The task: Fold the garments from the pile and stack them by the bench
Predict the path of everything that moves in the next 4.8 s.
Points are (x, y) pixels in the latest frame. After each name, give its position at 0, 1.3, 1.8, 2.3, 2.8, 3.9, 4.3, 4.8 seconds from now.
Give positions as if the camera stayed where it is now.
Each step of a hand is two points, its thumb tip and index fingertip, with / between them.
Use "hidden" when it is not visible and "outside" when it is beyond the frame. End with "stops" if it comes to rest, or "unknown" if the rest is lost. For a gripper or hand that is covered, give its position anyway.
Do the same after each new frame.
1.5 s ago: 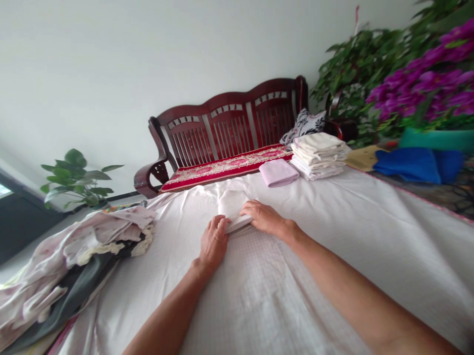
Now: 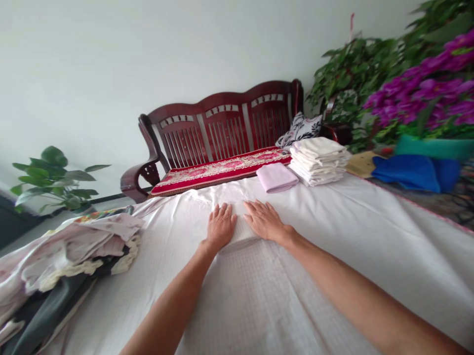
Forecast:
plain white folded garment: (238, 217) (252, 191) (275, 168) (274, 171) stops
left hand: (235, 216)/(233, 207) (242, 196)/(242, 193) (267, 175)/(266, 174) (271, 175)/(267, 173) unknown
right hand: (245, 216)/(244, 203) (261, 182)/(259, 174) (282, 164)/(280, 150) (285, 165)/(285, 156) (280, 165)/(279, 157) (276, 192)/(270, 185) (254, 235)/(251, 221) (257, 229)/(252, 222)

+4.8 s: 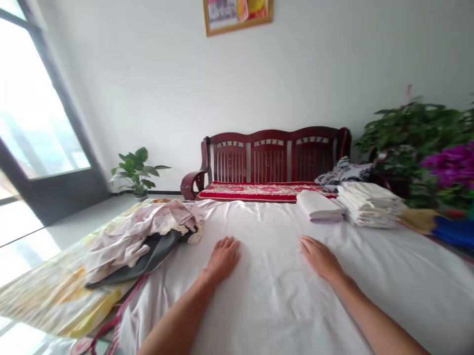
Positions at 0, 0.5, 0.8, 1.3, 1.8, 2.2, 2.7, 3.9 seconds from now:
pale pink printed pants: (170, 213) (170, 213) (170, 213) (169, 220) (202, 219) (255, 256) (253, 257) (248, 244)
left hand: (237, 254)/(239, 243) (233, 247)/(239, 242) (209, 224)/(214, 223) (166, 215)/(161, 211) (198, 200)/(200, 201) (243, 244)/(245, 235) (230, 242)/(232, 232) (235, 237)/(233, 238)
right hand: (302, 246)/(295, 240) (304, 247)/(299, 242) (305, 249)/(300, 244) (306, 251)/(301, 245) (305, 250)/(300, 245) (306, 248)/(300, 244) (279, 233)/(279, 227) (271, 233)/(281, 246)

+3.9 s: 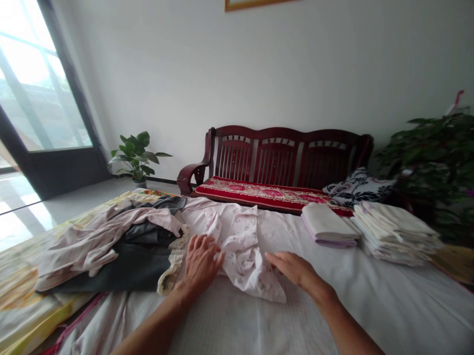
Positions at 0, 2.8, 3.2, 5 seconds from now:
pale pink printed pants: (241, 251) (291, 275) (290, 275) (277, 264)
right hand: (266, 254)/(277, 271) (340, 256)/(337, 259) (346, 255)/(342, 256) unknown

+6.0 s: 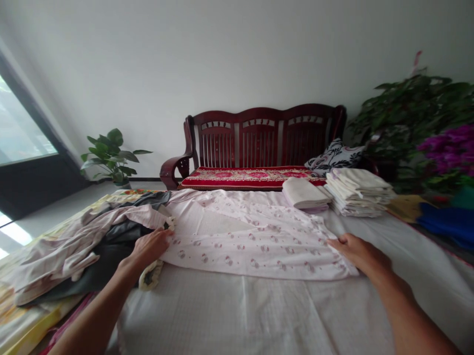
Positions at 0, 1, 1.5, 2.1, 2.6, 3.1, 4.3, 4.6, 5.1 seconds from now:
pale pink printed pants: (263, 243) (263, 240) (261, 242) (264, 239) (261, 241) (252, 239) (258, 237) (256, 238) (270, 242)
left hand: (164, 241)/(172, 234) (245, 260)/(239, 237) (199, 248)/(194, 236) (311, 289)/(312, 261) (319, 300)/(321, 274) (296, 298)/(301, 273) unknown
right hand: (331, 234)/(341, 242) (279, 254)/(273, 237) (309, 231)/(301, 227) (319, 227)/(327, 230) (325, 228)/(330, 226) (299, 239)/(299, 226) (300, 239)/(299, 226) (300, 237)/(296, 227) (325, 219)/(322, 216)

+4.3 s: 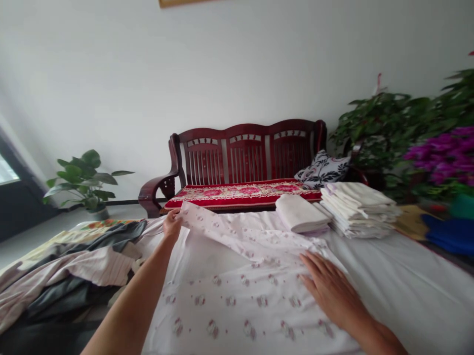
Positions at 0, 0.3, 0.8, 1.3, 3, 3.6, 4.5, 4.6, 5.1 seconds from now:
pale pink printed pants: (252, 276) (251, 277) (267, 281) (254, 283) (251, 283) stops
right hand: (304, 276)/(300, 256) (304, 274)/(296, 258) (328, 246)/(323, 241) (318, 235)/(322, 238) (276, 300)/(263, 274) (278, 310)/(262, 281) (279, 278)/(269, 268) stops

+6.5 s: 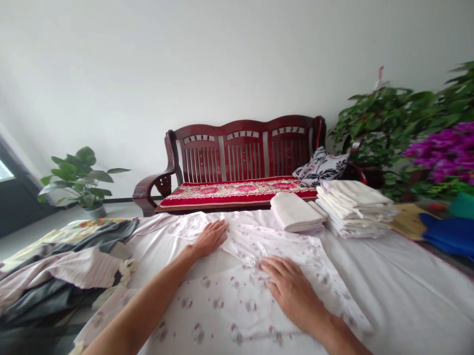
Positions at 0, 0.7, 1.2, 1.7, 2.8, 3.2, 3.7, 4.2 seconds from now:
pale pink printed pants: (241, 276) (241, 277) (243, 277) (238, 287) (237, 317) (232, 312) (241, 309) (260, 242)
left hand: (224, 234)/(227, 224) (187, 222)/(193, 216) (184, 216)/(185, 217) (155, 229)/(156, 228) (95, 338)/(101, 334) (92, 347)/(115, 328) (110, 295)/(114, 293) (141, 251)/(147, 246)
right hand: (272, 281)/(259, 267) (294, 257)/(285, 246) unknown

